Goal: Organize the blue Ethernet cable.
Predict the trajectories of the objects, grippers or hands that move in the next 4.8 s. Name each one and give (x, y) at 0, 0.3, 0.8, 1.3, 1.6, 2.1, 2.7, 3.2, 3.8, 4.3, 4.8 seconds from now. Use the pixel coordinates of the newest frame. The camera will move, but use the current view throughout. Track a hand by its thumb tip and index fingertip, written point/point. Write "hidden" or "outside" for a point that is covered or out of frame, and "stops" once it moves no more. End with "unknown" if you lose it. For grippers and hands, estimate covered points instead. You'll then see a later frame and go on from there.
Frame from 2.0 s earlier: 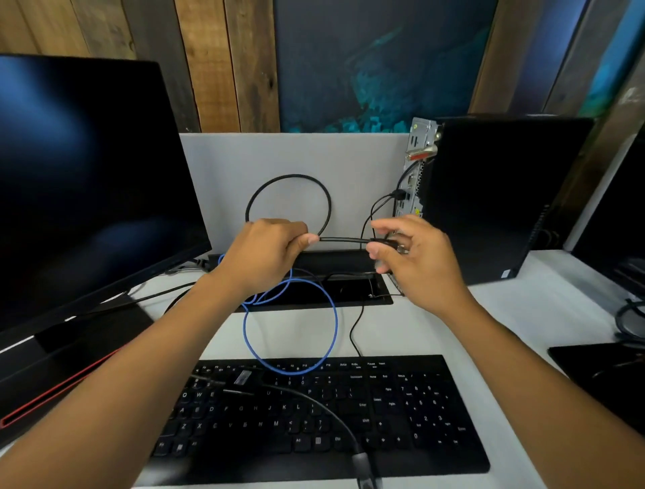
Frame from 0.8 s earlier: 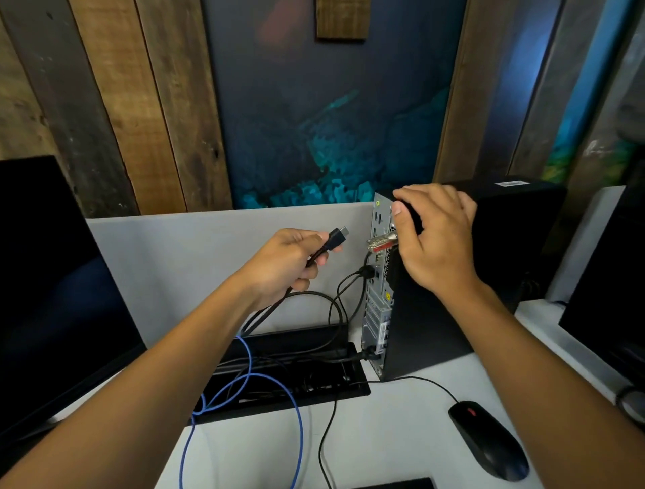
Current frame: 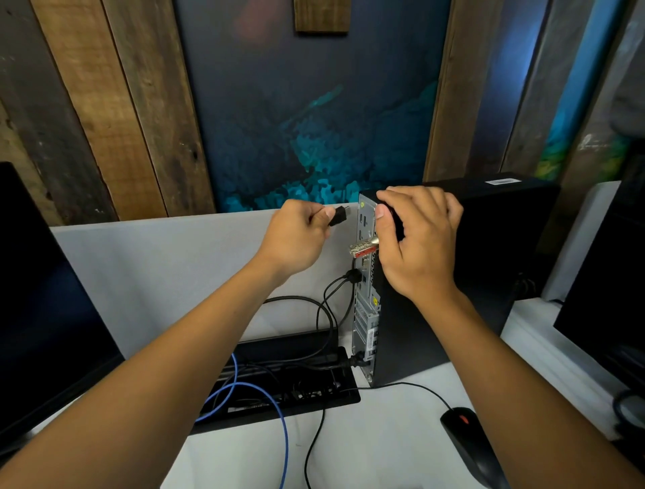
black video cable: (287, 297) (295, 299) (282, 300) (285, 299) (288, 299) (238, 300) stops
blue Ethernet cable: (238, 388) (238, 388) (238, 388) (238, 388) (238, 388) (234, 381) (262, 409) (294, 446) (323, 442) (284, 384) (261, 386)
left hand: (328, 207)/(326, 237) (342, 212)/(330, 240) (340, 206)/(335, 232) (347, 207)/(334, 231) (354, 209)/(343, 230) (195, 416)/(195, 401) (150, 488)/(178, 453) outside outside/(249, 470) (207, 411)/(214, 395) (186, 407)/(191, 392)
right hand: (385, 205)/(382, 193) (386, 204)/(382, 194) (388, 202)/(381, 194) (386, 202)/(379, 195) (387, 202)/(382, 193) (254, 428)/(267, 387) (376, 391)/(370, 395) outside/(311, 429) (313, 463)/(291, 466) (282, 419)/(268, 370) (191, 432)/(222, 380)

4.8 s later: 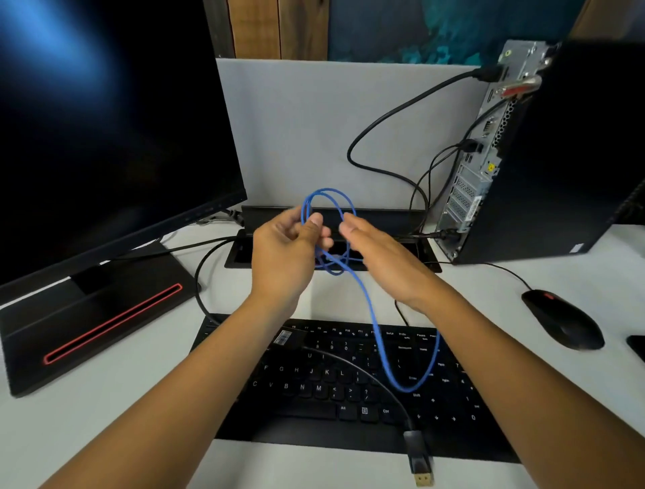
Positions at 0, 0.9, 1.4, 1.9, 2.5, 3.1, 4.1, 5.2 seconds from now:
blue Ethernet cable: (338, 257) (336, 258) (318, 249) (326, 233) (336, 244) (344, 260) (343, 255) (308, 250)
left hand: (315, 219)/(317, 211) (283, 205)/(293, 225) (245, 181)/(235, 215) (292, 199)/(300, 224) (311, 236)/(309, 249) (349, 236)/(324, 260) (335, 232)/(328, 264) (280, 219)/(288, 238)
right hand: (331, 226)/(338, 212) (392, 291)/(393, 268) (494, 272)/(489, 281) (311, 281)/(326, 242) (342, 273)/(337, 239) (350, 259)/(360, 250) (346, 235)/(345, 240) (405, 262)/(396, 231)

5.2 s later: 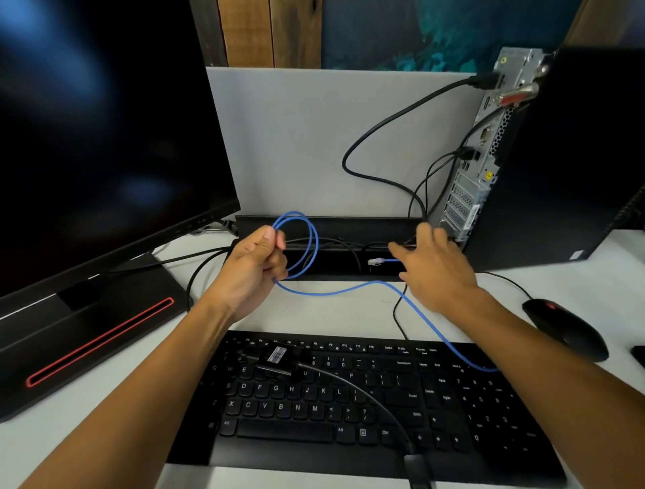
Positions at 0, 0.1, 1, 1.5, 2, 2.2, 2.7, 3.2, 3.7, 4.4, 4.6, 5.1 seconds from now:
blue Ethernet cable: (302, 262) (305, 262) (322, 280) (322, 278) (291, 258) (273, 246) (289, 247) (290, 253) (297, 241) (283, 249) (287, 248) (297, 244)
left hand: (274, 230)/(282, 249) (277, 232)/(287, 250) (296, 241)/(304, 262) (285, 242)/(289, 263) (237, 217)/(246, 235) (216, 219)/(229, 235) (288, 247)/(257, 241) (285, 249)/(259, 244) (301, 246)/(295, 252) (249, 222)/(241, 247) (255, 227)/(259, 245) (260, 225)/(276, 228)
right hand: (402, 272)/(393, 240) (401, 268)/(385, 246) (318, 235)/(312, 239) (341, 202)/(338, 211) (423, 230)/(442, 246) (453, 267)/(484, 284) (418, 257)/(478, 195) (334, 254)/(336, 243) (293, 226)/(310, 183) (371, 243)/(383, 256) (375, 245)/(381, 258) (366, 206)/(375, 202)

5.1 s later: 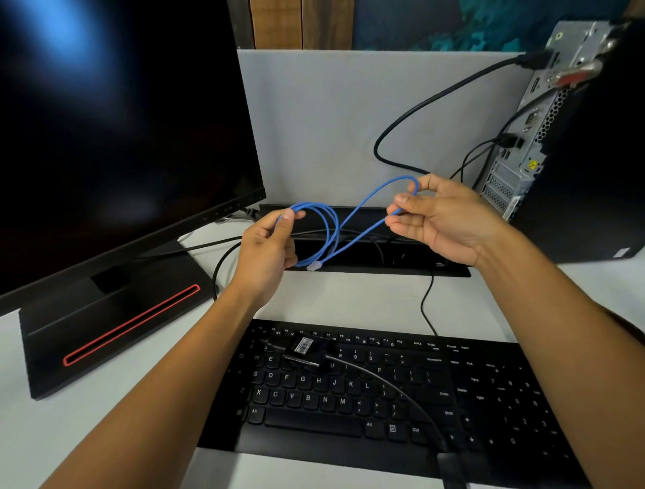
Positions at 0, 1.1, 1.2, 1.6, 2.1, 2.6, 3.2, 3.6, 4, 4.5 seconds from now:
blue Ethernet cable: (324, 234) (334, 231) (334, 234) (343, 240) (312, 220) (286, 237) (303, 244) (315, 241) (344, 229) (357, 220)
left hand: (287, 214)/(303, 217) (330, 217)/(331, 227) (336, 224)/(334, 236) (343, 241)/(324, 250) (317, 232)/(331, 237) (275, 225)/(291, 205) (282, 219)/(294, 230) (286, 206)/(296, 232) (342, 208)/(348, 231) (346, 202)/(354, 221)
right hand: (398, 196)/(408, 193) (327, 279)/(345, 190) (322, 232)/(347, 184) (354, 150)/(355, 164) (372, 125)/(363, 127) (340, 275)/(337, 274) (316, 261)/(311, 252) (373, 211)/(365, 223) (469, 198)/(465, 200) (532, 189)/(526, 193)

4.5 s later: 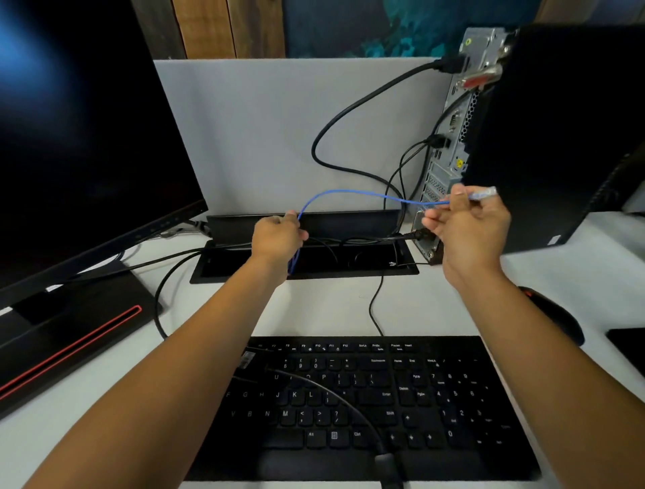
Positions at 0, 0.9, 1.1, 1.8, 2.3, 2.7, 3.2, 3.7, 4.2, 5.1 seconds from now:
blue Ethernet cable: (301, 227) (294, 243) (289, 242) (294, 246) (305, 244) (273, 243) (279, 247) (284, 244) (285, 249) (281, 243)
left hand: (292, 209)/(301, 227) (292, 206)/(297, 222) (292, 208)/(295, 226) (302, 221)/(304, 235) (309, 234)/(295, 250) (264, 207)/(264, 236) (268, 220)/(269, 232) (269, 207)/(269, 236) (285, 212)/(277, 231) (253, 214)/(255, 228)
right hand: (460, 187)/(454, 191) (327, 238)/(337, 253) (312, 236)/(317, 233) (411, 135)/(409, 117) (462, 61)/(467, 28) (452, 63)/(447, 25) (365, 100)/(344, 75) (304, 244)/(311, 243) (297, 240)/(274, 224) (299, 235)/(295, 236)

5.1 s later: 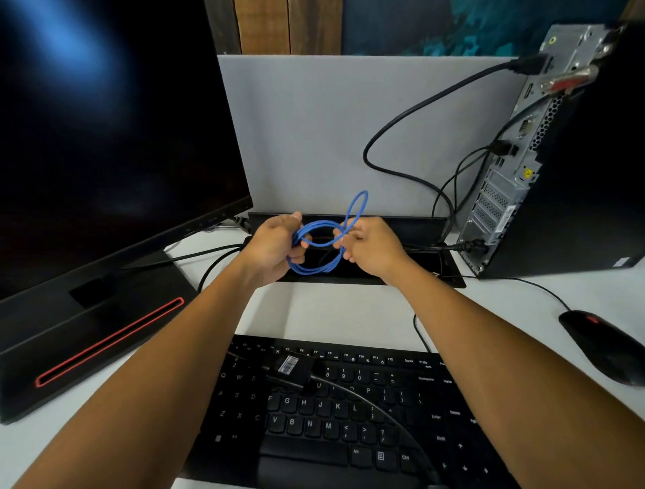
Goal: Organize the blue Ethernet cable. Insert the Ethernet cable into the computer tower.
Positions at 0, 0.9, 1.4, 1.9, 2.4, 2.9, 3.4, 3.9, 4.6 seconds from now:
blue Ethernet cable: (322, 244) (351, 241) (359, 253) (389, 253) (393, 253) (389, 259) (380, 259) (384, 262) (398, 262)
left hand: (296, 213)/(298, 227) (252, 255)/(254, 264) (325, 188)/(329, 195) (409, 220)/(419, 216) (373, 257)/(372, 265) (354, 255)/(353, 258) (353, 269)/(336, 264) (363, 262)/(354, 269) (361, 263)/(362, 266)
right hand: (341, 238)/(336, 238) (380, 246)/(377, 247) (381, 262)/(389, 268) (404, 242)/(397, 223) (470, 183)/(463, 196) (468, 175)/(472, 186) (488, 168)/(493, 176) (471, 170)/(474, 182) (527, 154)/(515, 158)

